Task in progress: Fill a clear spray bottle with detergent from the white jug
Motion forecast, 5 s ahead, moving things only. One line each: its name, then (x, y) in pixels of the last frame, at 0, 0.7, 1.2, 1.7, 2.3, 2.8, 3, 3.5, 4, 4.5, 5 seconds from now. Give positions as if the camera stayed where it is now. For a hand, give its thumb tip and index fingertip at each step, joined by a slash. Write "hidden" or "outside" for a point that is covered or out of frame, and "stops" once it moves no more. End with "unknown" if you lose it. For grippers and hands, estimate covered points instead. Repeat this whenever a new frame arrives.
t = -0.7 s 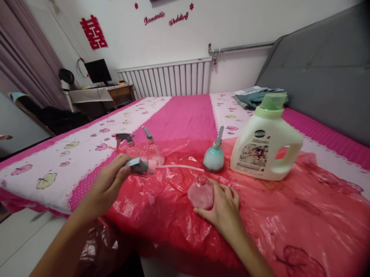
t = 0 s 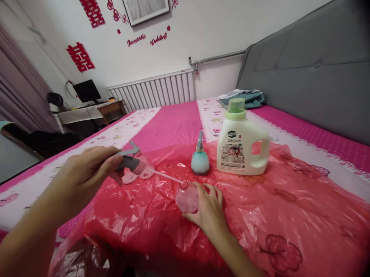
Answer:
clear pink round bottle: (187, 199) (187, 198) (188, 196) (186, 196) (185, 200) (187, 201) (189, 203) stops
gray and pink spray head with tube: (131, 162) (185, 174) (185, 172) (187, 172) (188, 175) (205, 181) (208, 186) (211, 179) (206, 184) (207, 187) (211, 182)
left hand: (122, 157)/(122, 167) (186, 170)/(186, 170) (170, 190)/(164, 179) (188, 201)/(182, 181) (195, 209)/(187, 183) (202, 216)/(189, 180) (204, 219)/(187, 183) (202, 219)/(194, 186) (200, 220)/(193, 187) (197, 219)/(194, 188) (196, 218)/(194, 188)
right hand: (186, 212)/(193, 183) (185, 209)/(192, 183) (184, 209)/(193, 182) (188, 219)/(191, 183) (192, 195)/(180, 171) (204, 188)/(196, 180) (203, 190)/(196, 182) (205, 185)/(203, 177) (204, 188)/(194, 182) (203, 190)/(191, 181) (207, 185)/(196, 175)

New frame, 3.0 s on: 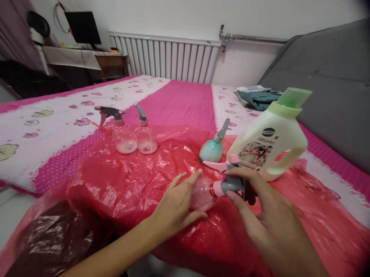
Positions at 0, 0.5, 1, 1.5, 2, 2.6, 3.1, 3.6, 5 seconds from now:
gray and pink spray head with tube: (233, 182) (237, 176) (232, 180) (234, 184) (241, 180) (233, 180) (242, 182) (241, 184) (229, 174)
left hand: (208, 212)/(203, 171) (205, 211)/(206, 176) (202, 212)/(206, 177) (199, 209)/(208, 179) (200, 210)/(208, 179) (200, 207)/(204, 176) (200, 208)/(205, 177) (202, 210)/(205, 177) (202, 209)/(203, 174)
right hand: (230, 187)/(224, 175) (231, 181)/(231, 171) (232, 185)/(222, 175) (230, 187)/(220, 174) (238, 182)/(227, 168) (233, 191)/(218, 178) (238, 188)/(227, 177) (235, 188)/(230, 191) (228, 187)/(219, 188)

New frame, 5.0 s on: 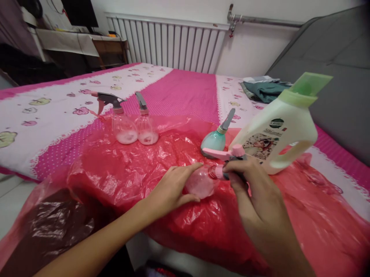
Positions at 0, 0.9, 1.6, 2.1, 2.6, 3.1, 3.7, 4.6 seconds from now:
gray and pink spray head with tube: (232, 165) (226, 165) (223, 163) (219, 157) (219, 159) (214, 155) (213, 152) (214, 155)
left hand: (202, 200)/(204, 165) (202, 196)/(204, 165) (209, 197)/(211, 159) (208, 192)/(212, 162) (209, 193)/(211, 162) (207, 190)/(208, 163) stops
right hand: (230, 178)/(221, 179) (220, 173)/(218, 157) (216, 175)/(215, 152) (220, 171)/(223, 162) (219, 175)/(219, 174) (220, 176)/(205, 161) (215, 177)/(204, 157) (212, 178)/(208, 163)

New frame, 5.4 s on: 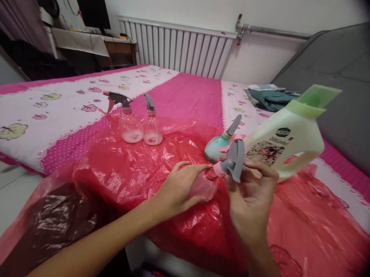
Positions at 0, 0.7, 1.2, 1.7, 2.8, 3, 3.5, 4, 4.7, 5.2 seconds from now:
gray and pink spray head with tube: (232, 162) (232, 165) (244, 165) (232, 167) (238, 164) (234, 167) (237, 164) (232, 166) (240, 167) (226, 165)
left hand: (210, 197)/(211, 169) (206, 195)/(215, 173) (205, 196)/(216, 174) (201, 198)/(216, 175) (204, 199)/(217, 177) (205, 200)/(219, 177) (205, 198)/(218, 176) (208, 198)/(218, 176) (207, 196)/(218, 174) (208, 199)/(219, 178)
right hand: (227, 174)/(246, 167) (226, 178)/(249, 165) (229, 180)/(247, 185) (223, 180)/(243, 188) (224, 181)/(247, 191) (222, 182)/(245, 192) (224, 182)/(244, 187) (223, 185)/(241, 181) (229, 185)/(241, 182) (223, 181)/(231, 178)

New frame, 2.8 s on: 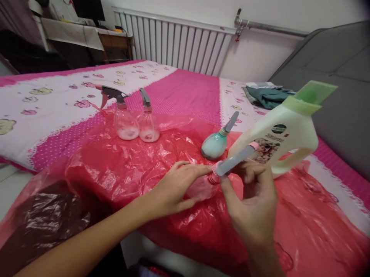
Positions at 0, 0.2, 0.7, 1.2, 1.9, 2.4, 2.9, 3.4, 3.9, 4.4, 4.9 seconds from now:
gray and pink spray head with tube: (234, 161) (230, 164) (233, 160) (229, 162) (236, 164) (223, 161) (232, 161) (237, 162) (236, 160) (234, 159) (230, 161)
right hand: (220, 177)/(243, 188) (219, 179)/(241, 188) (220, 178)/(240, 183) (219, 181)/(237, 178) (225, 181)/(237, 179) (219, 178)/(228, 174) (219, 175)/(236, 174) (220, 175)/(236, 176) (221, 176)/(240, 176) (220, 175)/(237, 176) (218, 177)/(233, 179)

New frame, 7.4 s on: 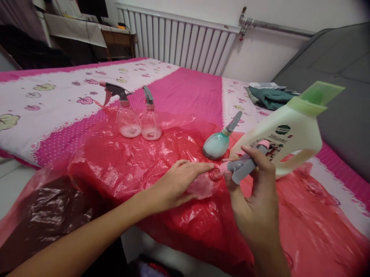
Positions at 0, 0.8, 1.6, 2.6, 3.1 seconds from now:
gray and pink spray head with tube: (245, 165) (237, 169) (245, 167) (264, 166) (299, 169)
right hand: (227, 176)/(239, 148) (219, 174)/(237, 155) (223, 170)/(244, 154) (239, 168)/(267, 152) (263, 169)/(309, 150)

